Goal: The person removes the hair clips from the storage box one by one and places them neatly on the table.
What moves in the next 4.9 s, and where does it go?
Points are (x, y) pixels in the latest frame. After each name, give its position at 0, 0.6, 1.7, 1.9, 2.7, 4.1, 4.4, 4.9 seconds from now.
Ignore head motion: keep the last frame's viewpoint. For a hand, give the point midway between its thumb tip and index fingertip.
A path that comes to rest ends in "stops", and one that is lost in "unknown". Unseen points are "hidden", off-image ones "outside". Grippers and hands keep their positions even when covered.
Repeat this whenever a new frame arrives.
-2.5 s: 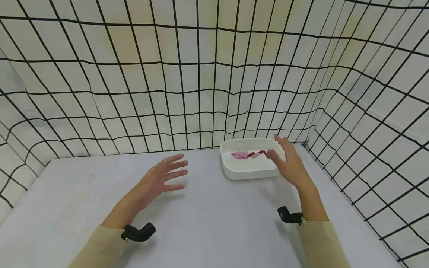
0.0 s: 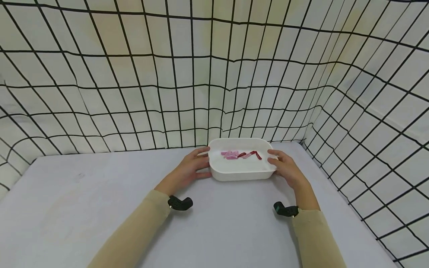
white plastic storage box: (241, 159) (235, 160) (222, 163) (220, 164) (208, 170) (172, 189) (172, 190) (169, 194)
left hand: (202, 153) (196, 155) (181, 159) (178, 160) (163, 168) (125, 186) (122, 186) (120, 189)
right hand: (260, 155) (255, 158) (243, 160) (241, 160) (229, 165) (200, 184) (199, 186) (196, 184)

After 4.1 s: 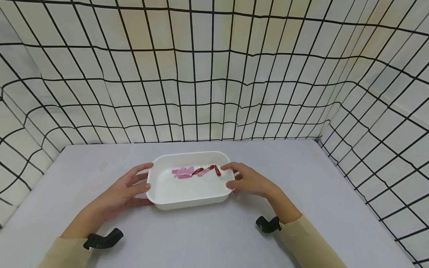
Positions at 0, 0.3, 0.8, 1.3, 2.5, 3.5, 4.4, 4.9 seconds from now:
red hair clip: (218, 171) (218, 171) (218, 171) hidden hidden (203, 173) (222, 153) (232, 155)
right hand: (216, 177) (214, 179) (212, 176) (197, 174) (199, 182) (195, 172) (213, 151) (222, 152)

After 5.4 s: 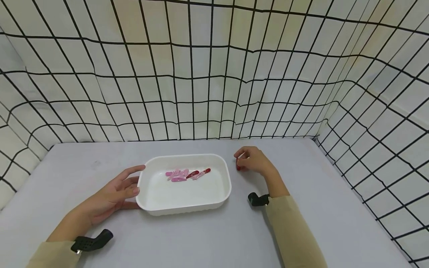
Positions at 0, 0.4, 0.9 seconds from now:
white plastic storage box: (184, 185) (190, 182) (199, 177)
red hair clip: (238, 165) (246, 167) (252, 167)
left hand: (136, 178) (141, 175) (153, 169)
right hand: (229, 160) (236, 160) (242, 161)

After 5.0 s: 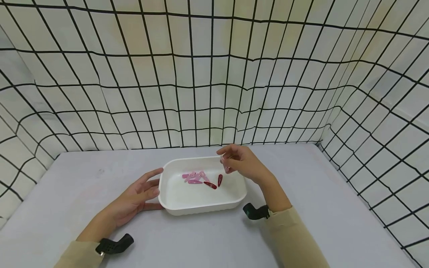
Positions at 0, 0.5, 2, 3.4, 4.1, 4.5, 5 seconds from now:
pink hair clip: (225, 165) (242, 160) (260, 161) (262, 171) (260, 175) stops
right hand: (211, 158) (229, 154) (248, 156) (251, 169) (247, 163) (234, 161) (219, 160)

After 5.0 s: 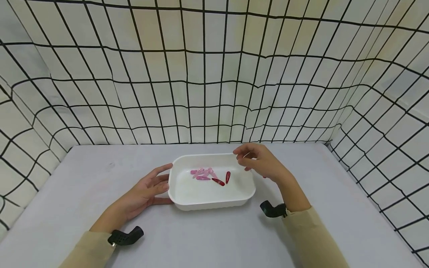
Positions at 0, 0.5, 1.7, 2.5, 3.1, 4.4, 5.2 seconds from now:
red hair clip: (219, 182) (219, 182) (219, 182) (216, 183) (217, 185) (258, 155) (271, 157)
right hand: (228, 157) (218, 155) (205, 177) (205, 182) (206, 186) (246, 151) (260, 153)

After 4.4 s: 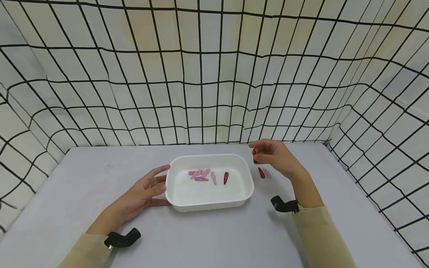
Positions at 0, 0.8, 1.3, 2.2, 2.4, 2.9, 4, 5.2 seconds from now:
red hair clip: (255, 156) (269, 157) (271, 164) (273, 171) stops
right hand: (243, 152) (258, 154) (260, 159) (261, 166) (261, 167) (258, 160) (215, 176) (216, 183)

